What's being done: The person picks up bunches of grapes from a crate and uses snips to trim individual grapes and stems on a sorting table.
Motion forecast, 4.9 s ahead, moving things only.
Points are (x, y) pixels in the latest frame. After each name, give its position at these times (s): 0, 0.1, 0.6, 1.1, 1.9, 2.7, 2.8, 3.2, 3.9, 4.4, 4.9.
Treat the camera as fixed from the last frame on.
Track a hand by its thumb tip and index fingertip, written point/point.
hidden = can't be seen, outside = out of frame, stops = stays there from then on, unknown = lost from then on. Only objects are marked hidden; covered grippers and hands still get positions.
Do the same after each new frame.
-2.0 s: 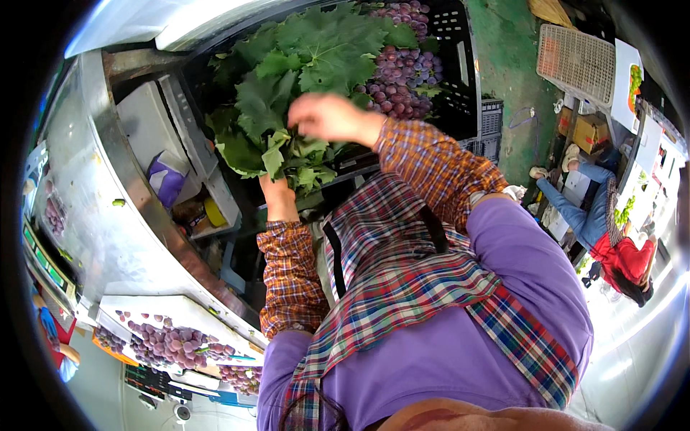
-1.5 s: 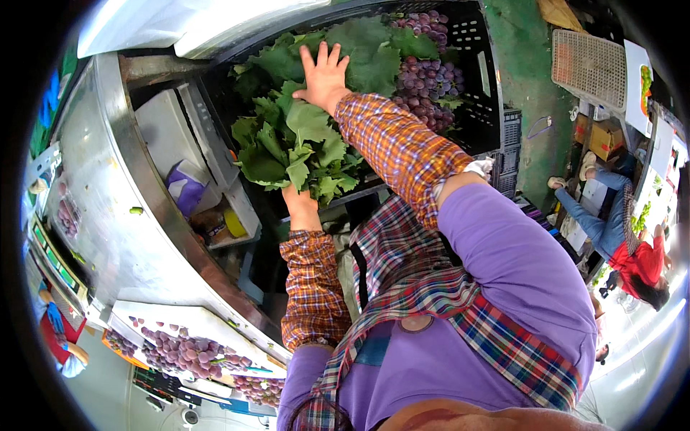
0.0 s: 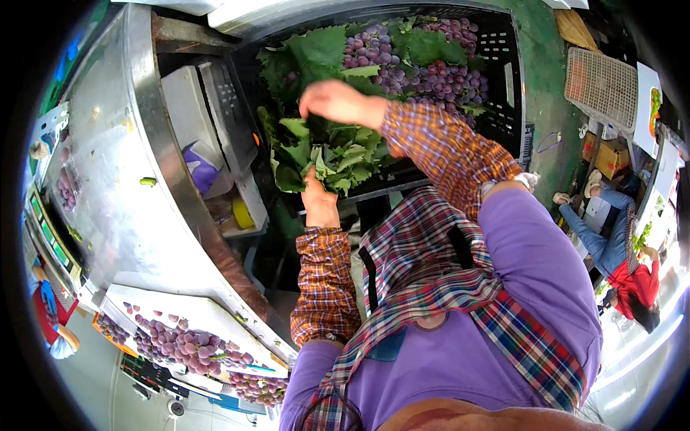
bundle of green grape leaves: (321, 151) (322, 150) (324, 150) (329, 152) (334, 197) (345, 199) (345, 199) (344, 206) (359, 173) (392, 164) (446, 89)
left hand: (309, 162)/(315, 154) (309, 164)/(313, 156) (312, 164)/(314, 156) (312, 173)/(327, 162) (331, 219)/(337, 205) (338, 218)/(339, 208) (338, 219)/(338, 209) (338, 215)/(338, 203) (374, 199)/(373, 180) (458, 216)/(462, 199) (467, 244)/(453, 152)
right hand: (308, 110)/(306, 115) (310, 76)/(298, 62) (316, 75)/(311, 69) (347, 187)/(327, 139) (368, 201)/(358, 188) (377, 117)/(374, 94) (376, 121)/(375, 105) (355, 171)/(344, 158) (388, 243)/(376, 161) (416, 219)/(375, 159) (469, 167)/(437, 95)

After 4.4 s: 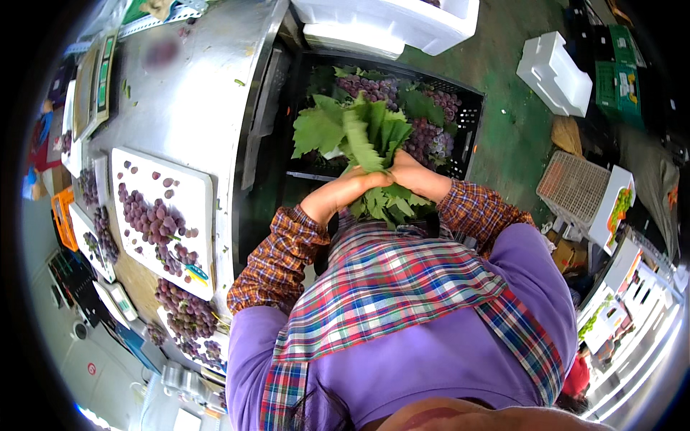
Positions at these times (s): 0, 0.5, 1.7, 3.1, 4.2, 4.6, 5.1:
bundle of green grape leaves: (361, 142) (399, 109) (245, 160) (287, 247) hidden hidden hidden
grey-green woven sack: hidden hidden (256, 294) (276, 316) (267, 295) (266, 314) (262, 313)
left hand: (387, 178)/(395, 180) (382, 166)/(389, 130) (273, 302)/(274, 301) (339, 322)/(355, 322) (299, 301)/(292, 301) (252, 281)/(248, 292) (250, 269)/(253, 272)
right hand: (363, 176)/(354, 143) (404, 160)/(400, 121) (303, 119)/(276, 86) (286, 260)/(281, 247) (290, 230)/(290, 230) (291, 171)/(289, 174) (293, 162)/(291, 165)

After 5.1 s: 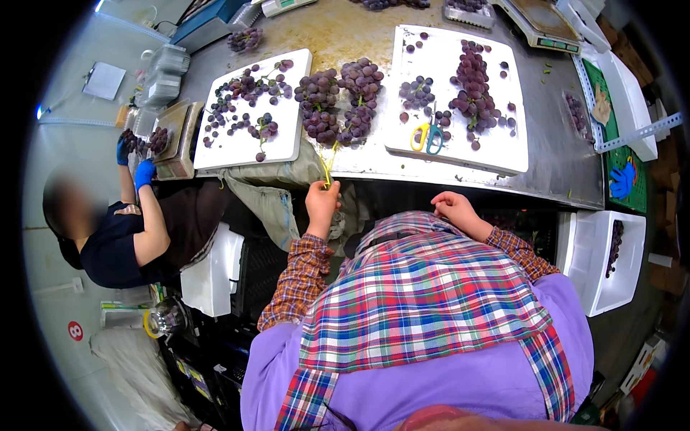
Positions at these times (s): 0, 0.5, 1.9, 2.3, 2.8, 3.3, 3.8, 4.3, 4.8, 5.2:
teal and yellow scissors: (428, 135) (428, 135) (428, 135) (428, 135) (428, 135) (428, 135) (429, 135) (428, 127) (430, 131) (436, 121)
left hand: (335, 182)/(329, 185) (336, 176)/(344, 181) (370, 256)/(369, 257) (357, 264)/(357, 264) (372, 223)/(375, 221) (405, 169)/(403, 170) (420, 141)/(412, 137) (421, 145)/(403, 139) (416, 151)/(396, 147) (414, 150)/(404, 138)
right hand: (435, 206)/(431, 205) (433, 222)/(430, 222) (443, 221)/(442, 218) (463, 234)/(464, 235) (460, 232)/(462, 229) (490, 216)/(489, 213) (519, 179)/(516, 174) (515, 153)/(517, 136) (508, 153)/(513, 134) (523, 152)/(526, 140)

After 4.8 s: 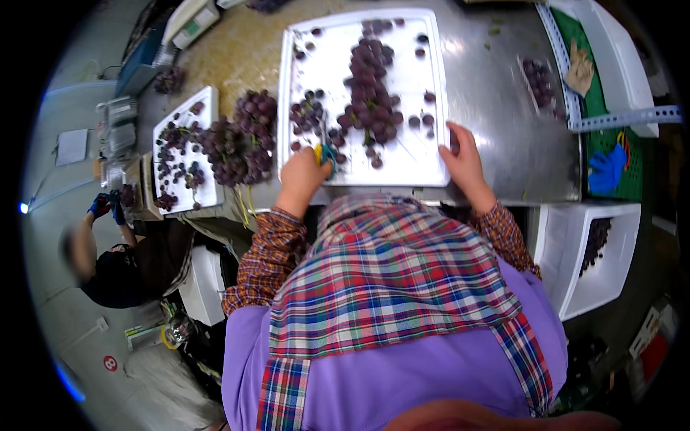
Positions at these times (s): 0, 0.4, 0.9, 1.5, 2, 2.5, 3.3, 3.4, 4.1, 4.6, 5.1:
teal and yellow scissors: (325, 154) (312, 157) (317, 153) (325, 142) (329, 147) (330, 149) (323, 144) (322, 143) (322, 138) (318, 131) (319, 121)
left hand: (330, 163)/(311, 161) (313, 177)/(307, 160) (310, 168)/(314, 143) (319, 160)/(322, 131) (326, 163)/(327, 142) (330, 165)/(330, 147) (328, 163)/(321, 166) (327, 160)/(320, 163) (329, 152)/(329, 155) (326, 147)/(319, 157) (323, 137)/(308, 146)
right hand: (442, 150)/(449, 124) (460, 148)/(464, 132) (446, 142)/(445, 129) (436, 143)/(433, 133) (437, 144)/(432, 134) (437, 145)/(430, 138) (431, 149)/(424, 144) stops

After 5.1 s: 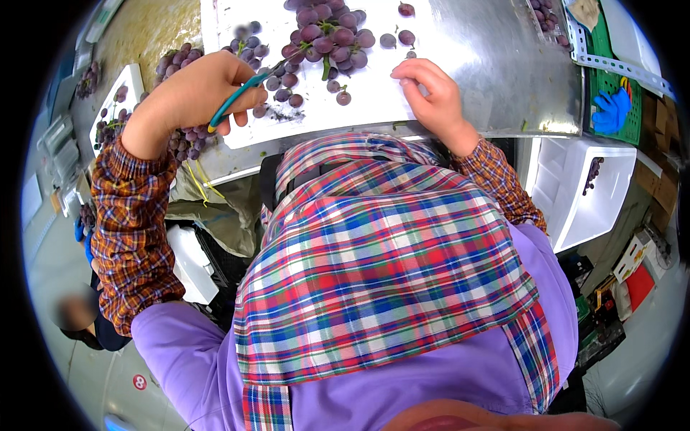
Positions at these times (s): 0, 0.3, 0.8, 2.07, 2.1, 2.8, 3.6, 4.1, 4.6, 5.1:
teal and yellow scissors: (257, 81) (260, 89) (292, 117) (317, 98) (317, 98) (334, 108) (332, 95) (340, 87) (335, 79) (332, 80)
single purple grape: hidden hidden (357, 58) (359, 61) (359, 61) (368, 79) stops
single purple grape: hidden hidden (367, 42) (367, 42) (367, 42) (367, 42) (365, 47) (382, 41) hidden hidden
single purple grape: hidden hidden hidden hidden hidden hidden (357, 36) (357, 36) (359, 38) (371, 45)
left hand: (267, 93)/(251, 108) (271, 102)/(258, 113) (303, 129)/(301, 135) (335, 95)/(339, 112) (334, 94)/(339, 110) (340, 91)/(359, 111) (334, 73)/(361, 94) (333, 63)/(372, 86) (327, 55)/(370, 73) (328, 59)/(361, 75)
right hand: (406, 79)/(398, 75) (405, 79)/(398, 75) (365, 73)/(375, 59) (355, 66)/(361, 66) (356, 66)/(361, 66) (371, 64)/(379, 45) (364, 59)/(366, 44) (371, 44)/(367, 30) (361, 47)/(357, 30) (371, 51)/(369, 36)

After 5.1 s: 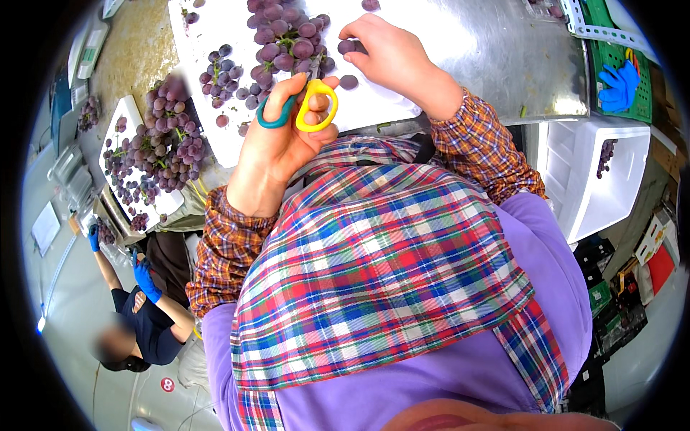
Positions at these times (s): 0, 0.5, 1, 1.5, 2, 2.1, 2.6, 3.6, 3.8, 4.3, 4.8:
teal and yellow scissors: (305, 93) (305, 101) (294, 131) (302, 124) (303, 119) (303, 119) (278, 145) (260, 125) (261, 102) (272, 88) (266, 96)
left hand: (296, 74)/(335, 82) (302, 80)/(336, 91) (304, 126)/(319, 134) (316, 122)/(322, 139) (319, 114)/(317, 139) (319, 117)/(315, 140) (289, 150)/(297, 148) (267, 114)/(267, 107) (275, 89)/(269, 85) (292, 77)/(285, 74) (286, 87)/(277, 79)
right hand: (347, 52)/(342, 38) (329, 54)/(324, 48) (338, 60)/(343, 53) (325, 60)/(329, 58) (340, 53)/(345, 52) (341, 54)/(346, 53) (342, 57)/(347, 53) (350, 58)/(355, 54) (351, 58)/(356, 54) (350, 60)/(355, 54) (345, 43)/(345, 37)

